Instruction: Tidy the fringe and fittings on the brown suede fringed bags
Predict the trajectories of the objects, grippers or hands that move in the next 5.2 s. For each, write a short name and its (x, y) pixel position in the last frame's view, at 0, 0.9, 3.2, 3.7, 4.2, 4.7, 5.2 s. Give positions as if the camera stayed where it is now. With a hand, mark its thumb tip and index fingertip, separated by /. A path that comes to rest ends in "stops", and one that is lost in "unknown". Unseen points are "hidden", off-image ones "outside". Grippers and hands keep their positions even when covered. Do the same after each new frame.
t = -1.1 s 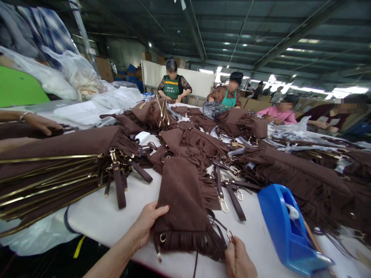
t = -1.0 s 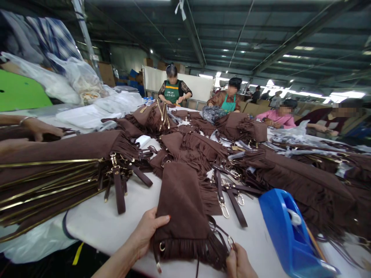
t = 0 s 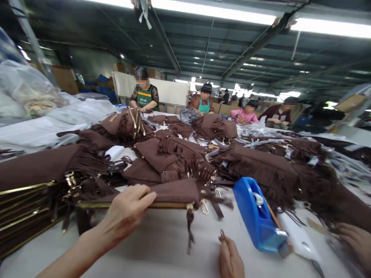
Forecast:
brown suede fringed bag: (159, 195) (150, 218) (147, 224) (142, 224) (142, 227) stops
left hand: (145, 201)/(154, 200) (179, 259)/(189, 243) (183, 269)/(181, 271) (183, 266)/(184, 263) (183, 268)/(184, 266) (207, 246)/(207, 255) (208, 237)/(206, 237)
right hand: (222, 242)/(217, 239) (221, 245)/(215, 243) (212, 252)/(210, 245) (212, 243)/(203, 238) (213, 233)/(208, 225) (212, 234)/(214, 232) (211, 236)/(212, 230)

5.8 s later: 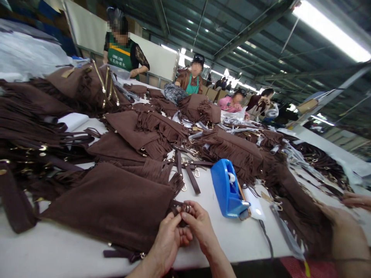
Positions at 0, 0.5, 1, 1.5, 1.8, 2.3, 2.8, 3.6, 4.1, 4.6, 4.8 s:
brown suede fringed bag: (113, 207) (117, 207) (114, 207) (114, 207) (116, 207) (116, 209) (117, 208) (121, 213) (121, 214) (120, 214) (118, 213)
left hand: (187, 213)/(186, 211) (187, 215)/(186, 208) (188, 220)/(189, 215) (191, 220)/(191, 212) (190, 222)/(185, 210) (189, 220)/(188, 214) (188, 218)/(184, 228) (179, 236)/(176, 243) (176, 243)/(172, 256) (163, 227)/(164, 238) (164, 223)/(163, 238)
right hand: (182, 215)/(183, 204) (188, 207)/(187, 205) (190, 205)/(189, 201) (185, 212)/(184, 204) (192, 206)/(188, 203) (184, 211)/(181, 220) (188, 210)/(186, 219) (184, 222)/(183, 226) (181, 229)/(176, 228) (175, 243)/(175, 260) (191, 227)/(185, 242)

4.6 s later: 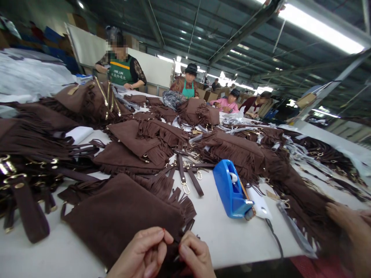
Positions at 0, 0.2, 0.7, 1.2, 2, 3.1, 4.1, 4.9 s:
brown suede fringed bag: (126, 219) (125, 218) (119, 220) (120, 220) (121, 222) stops
small metal thread snips: hidden hidden hidden hidden (185, 210) (183, 217) (190, 201) (184, 204)
left hand: (168, 229)/(169, 240) (168, 225)/(169, 241) (180, 205)/(184, 200) (186, 206)/(183, 207) (179, 199)/(181, 197) (174, 195)/(175, 196) (176, 190)/(179, 193) (176, 193)/(179, 197)
right hand: (180, 245)/(181, 262) (195, 228)/(191, 244) (192, 205)/(192, 209) (192, 209)/(193, 207) (188, 205)/(187, 208) (186, 217)/(186, 225) (184, 201)/(186, 201) (188, 206)/(189, 208)

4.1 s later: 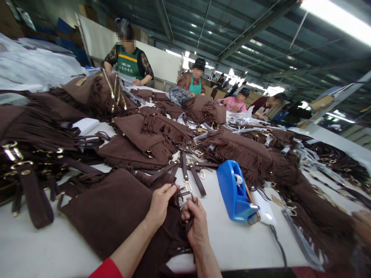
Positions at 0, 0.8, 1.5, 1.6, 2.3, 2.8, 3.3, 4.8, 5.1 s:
brown suede fringed bag: (122, 217) (122, 218) (121, 218) (121, 218) (120, 217) (119, 218) (116, 216) (96, 227) (98, 228)
left hand: (178, 188)/(181, 191) (178, 191)/(181, 195) (179, 190)/(186, 190) (180, 191)/(184, 187) (181, 194)/(183, 185) (183, 198)/(187, 192) (185, 200)/(190, 196) (163, 189)/(164, 192) (163, 190)/(167, 194)
right hand: (187, 200)/(188, 200) (190, 206)/(191, 207) (175, 200)/(177, 197) (179, 198)/(180, 197) (187, 206)/(189, 201) (197, 201)/(193, 196) (200, 198)/(192, 195) (171, 201)/(162, 188) (169, 203)/(160, 189)

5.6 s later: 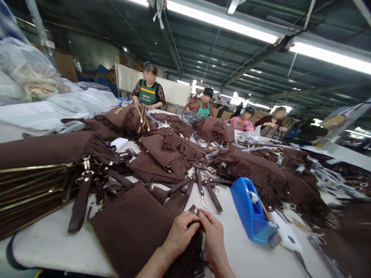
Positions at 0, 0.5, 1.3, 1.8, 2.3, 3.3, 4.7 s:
brown suede fringed bag: (139, 232) (139, 228) (149, 229) (148, 226) (153, 229) (150, 231) (144, 231)
left hand: (199, 222)/(204, 223) (174, 204)/(174, 197) (174, 196)/(173, 193) (173, 197)/(171, 192) (179, 207)/(178, 200) (173, 197)/(171, 201) (173, 195)/(172, 199)
right hand: (199, 213)/(197, 210) (202, 220)/(199, 219) (177, 199)/(181, 188) (175, 200)/(175, 200) (178, 199)/(179, 196) (184, 203)/(185, 196) (173, 207)/(173, 212)

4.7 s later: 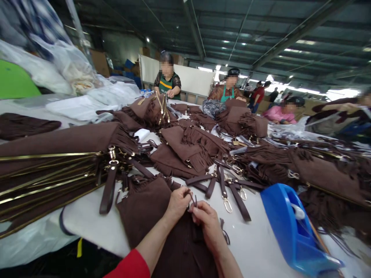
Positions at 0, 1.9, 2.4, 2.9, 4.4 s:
brown suede fringed bag: (162, 228) (161, 224) (175, 219) (202, 252) (205, 264)
left hand: (193, 194)/(191, 198) (130, 191)/(132, 194) (157, 196)/(163, 205) unknown

